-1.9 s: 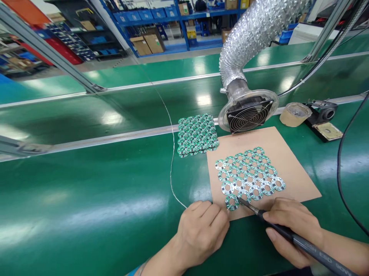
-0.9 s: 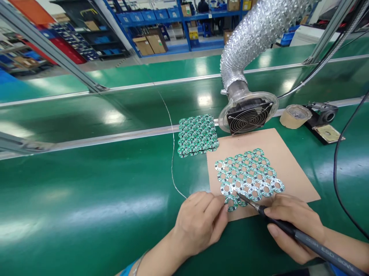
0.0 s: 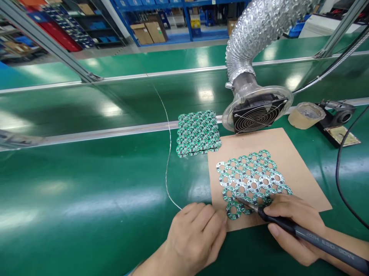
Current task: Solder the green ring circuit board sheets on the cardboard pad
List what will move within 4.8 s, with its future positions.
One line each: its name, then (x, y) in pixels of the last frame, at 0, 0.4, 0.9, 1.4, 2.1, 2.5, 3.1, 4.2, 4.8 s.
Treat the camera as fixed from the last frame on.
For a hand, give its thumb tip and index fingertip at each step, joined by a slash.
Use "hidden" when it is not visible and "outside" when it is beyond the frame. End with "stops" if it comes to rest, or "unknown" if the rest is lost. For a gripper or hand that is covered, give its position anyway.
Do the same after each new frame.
black soldering iron: (296, 230) (296, 230) (296, 229) (298, 230) (295, 230) (291, 233) (289, 232) (288, 199) (283, 205)
thin silver solder wire: (170, 146) (171, 146) (172, 143) (173, 142) (172, 140) (172, 140) (171, 138) (165, 135) (161, 136)
left hand: (223, 220)/(225, 218) (225, 217)/(228, 216) (228, 212)/(230, 213) (230, 210)/(233, 209) (228, 205)/(232, 200) (230, 204)/(233, 199) (228, 202)/(232, 195) (216, 193)/(222, 190) (217, 197)/(224, 194)
right hand: (275, 225)/(266, 216) (275, 226)/(265, 217) (275, 224)/(266, 213) (277, 224)/(269, 215) (274, 223)/(266, 213) (270, 223)/(262, 215) (267, 221)/(261, 212) (269, 194)/(263, 186) (267, 200)/(258, 191)

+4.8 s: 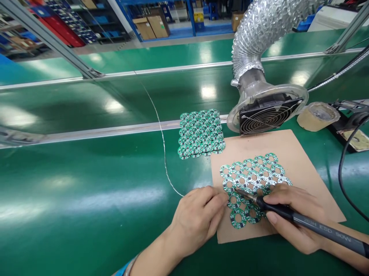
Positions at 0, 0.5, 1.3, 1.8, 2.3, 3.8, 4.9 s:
black soldering iron: (294, 218) (294, 218) (297, 218) (294, 217) (300, 218) (290, 219) (286, 217)
thin silver solder wire: (163, 136) (164, 135) (164, 135) (164, 134) (164, 134) (160, 134) (153, 134)
left hand: (221, 203)/(228, 200) (221, 203)/(229, 200) (224, 201)/(230, 196) (224, 197)/(231, 192) (225, 199)/(234, 190) (220, 195)/(232, 186) (224, 191)/(231, 186)
right hand: (275, 210)/(266, 200) (274, 211)/(266, 201) (275, 210)/(268, 200) (274, 209)/(266, 200) (278, 209)/(270, 201) (270, 210)/(263, 201) (265, 208)/(261, 197)

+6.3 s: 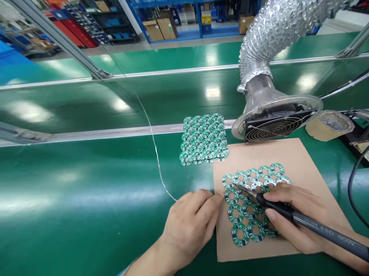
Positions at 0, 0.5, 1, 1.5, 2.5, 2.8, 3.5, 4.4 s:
thin silver solder wire: (155, 143) (153, 145) (156, 144) (156, 141) (161, 137) (158, 134) stops
left hand: (216, 202)/(222, 197) (218, 206)/(225, 198) (222, 206)/(228, 198) (222, 200)/(228, 194) (224, 197)/(232, 190) (223, 192)/(230, 186) (224, 190)/(231, 184) (220, 187)/(230, 178)

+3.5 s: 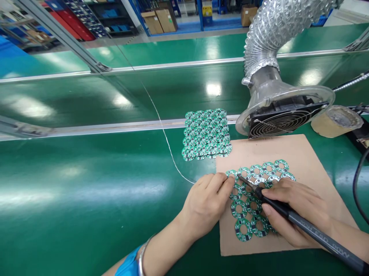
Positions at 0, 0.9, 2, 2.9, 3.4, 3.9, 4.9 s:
black soldering iron: (290, 215) (293, 209) (282, 213) (281, 219) (287, 221) (319, 241) (293, 242)
thin silver solder wire: (163, 127) (160, 128) (152, 130) (154, 131) (154, 131) (163, 134) (166, 131)
left hand: (226, 186)/(234, 180) (222, 183)/(233, 174) (215, 191)/(219, 191) (212, 190)/(218, 189) (213, 191)/(218, 190) (225, 212)/(229, 209) (219, 209)/(220, 215)
right hand: (269, 204)/(265, 196) (272, 199)/(267, 189) (265, 203)/(255, 196) (264, 209)/(253, 200) (269, 210)/(258, 201) (294, 229)/(286, 219) (273, 233)/(265, 221)

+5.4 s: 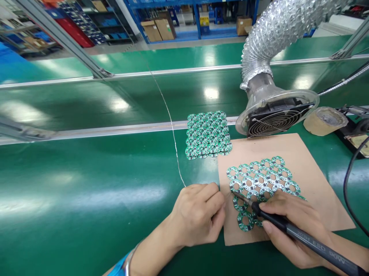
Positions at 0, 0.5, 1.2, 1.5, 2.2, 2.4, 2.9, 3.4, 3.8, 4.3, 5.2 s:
black soldering iron: (288, 228) (322, 243) (300, 254) (299, 253) (338, 265) outside outside outside outside outside (359, 179)
thin silver solder wire: (173, 130) (175, 130) (186, 123) (188, 122) (187, 122) (195, 127) (199, 124) (198, 124) (197, 124) (197, 124) (193, 123)
left hand: (221, 202)/(223, 206) (223, 209)/(226, 213) (222, 222)/(218, 231) (224, 221)/(218, 230) (226, 224)/(225, 231) (236, 237)/(230, 243) (229, 239)/(222, 250) (225, 236)/(219, 247) (227, 238)/(220, 246) (226, 231)/(218, 240) (210, 175)/(214, 177)
right hand: (271, 220)/(261, 210) (296, 233)/(284, 223) (282, 247)/(271, 238) (280, 244)/(268, 235) (304, 251)/(297, 243) (319, 267)/(313, 264) outside/(289, 273) outside/(284, 269) (291, 273)/(284, 270) outside/(299, 272) (335, 169)/(339, 160)

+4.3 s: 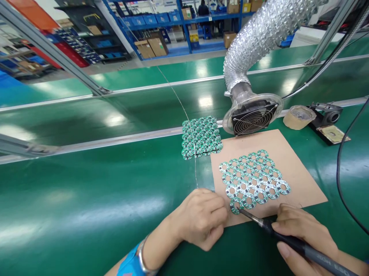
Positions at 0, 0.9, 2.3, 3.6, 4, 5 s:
black soldering iron: (306, 251) (329, 161) (324, 148) hidden (321, 144) (321, 151)
thin silver solder wire: (191, 129) (187, 129) (184, 122) stops
green ring circuit board sheet: (253, 179) (253, 179) (209, 179) (124, 206) stops
green ring circuit board sheet: (201, 136) (201, 136) (201, 136) (203, 136) (243, 185) (241, 182)
left hand: (220, 216)/(214, 225) (204, 171)/(208, 172) (206, 209)/(185, 157) (213, 153)/(186, 133) (243, 227)/(242, 175) (194, 237)/(204, 233)
right hand: (285, 240)/(275, 232) (310, 155)/(312, 147) (309, 142)/(308, 134) unknown

